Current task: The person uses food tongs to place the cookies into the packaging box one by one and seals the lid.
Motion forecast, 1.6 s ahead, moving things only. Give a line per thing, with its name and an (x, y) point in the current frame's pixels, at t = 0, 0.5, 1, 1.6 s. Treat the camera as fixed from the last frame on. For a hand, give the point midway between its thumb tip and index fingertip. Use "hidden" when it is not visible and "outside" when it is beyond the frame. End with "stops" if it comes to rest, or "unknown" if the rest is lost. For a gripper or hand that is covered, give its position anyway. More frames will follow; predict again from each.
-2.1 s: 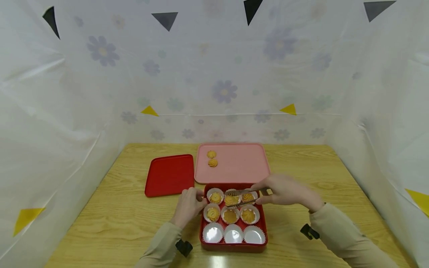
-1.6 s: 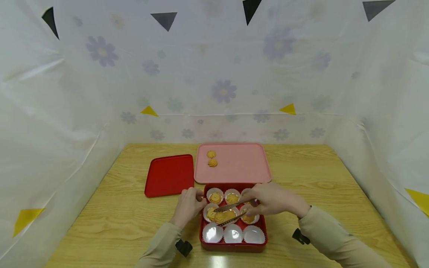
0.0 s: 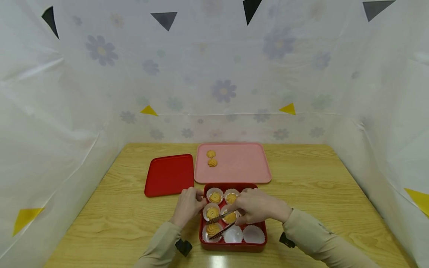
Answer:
metal food tongs: (227, 221) (226, 221) (233, 212) (238, 172)
right hand: (231, 220) (231, 221) (241, 212) (242, 176)

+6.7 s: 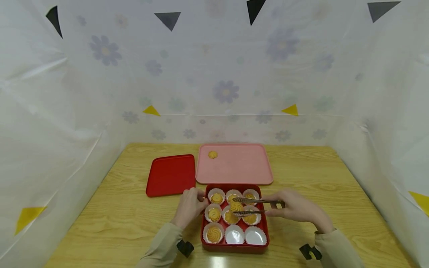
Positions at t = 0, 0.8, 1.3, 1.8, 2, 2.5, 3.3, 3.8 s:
metal food tongs: (257, 207) (253, 225) (251, 227) (252, 227) (252, 227) (251, 221) (250, 194) (245, 171)
golden swirl cookie: (236, 207) (235, 230) (233, 235) stops
right hand: (264, 208) (261, 224) (258, 227) (258, 228) (259, 227) (258, 220) (256, 196) (250, 175)

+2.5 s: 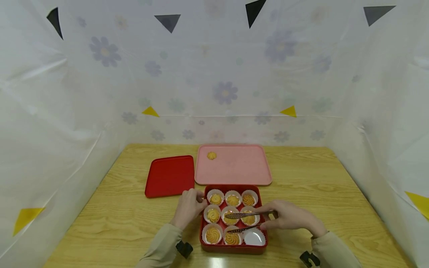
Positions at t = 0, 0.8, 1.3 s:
metal food tongs: (250, 221) (249, 195) (244, 171)
right hand: (256, 220) (255, 197) (249, 175)

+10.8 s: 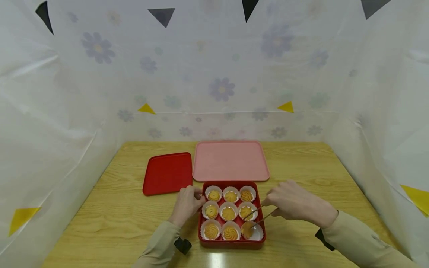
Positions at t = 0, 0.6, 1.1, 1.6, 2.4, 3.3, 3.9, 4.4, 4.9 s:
metal food tongs: (259, 216) (262, 214) (258, 214) (258, 215) (263, 218) (258, 212) (263, 222) (268, 182) (291, 177)
right hand: (270, 214) (270, 214) (266, 213) (265, 213) (275, 217) (267, 214) (272, 221) (274, 186) (296, 184)

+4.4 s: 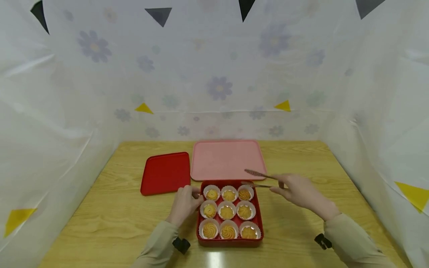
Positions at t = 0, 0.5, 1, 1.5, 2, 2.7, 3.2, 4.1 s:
metal food tongs: (265, 181) (288, 175) stops
red square box lid: (166, 173) (166, 173) (166, 173) (166, 173) (166, 173) (166, 173) (168, 173) (173, 161)
left hand: (204, 197) (204, 196) (204, 196) (204, 196) (194, 185) (145, 176) (144, 175) (148, 163)
right hand: (272, 185) (293, 182) (293, 185) (294, 189) (281, 173) (266, 177) (262, 178) (254, 175)

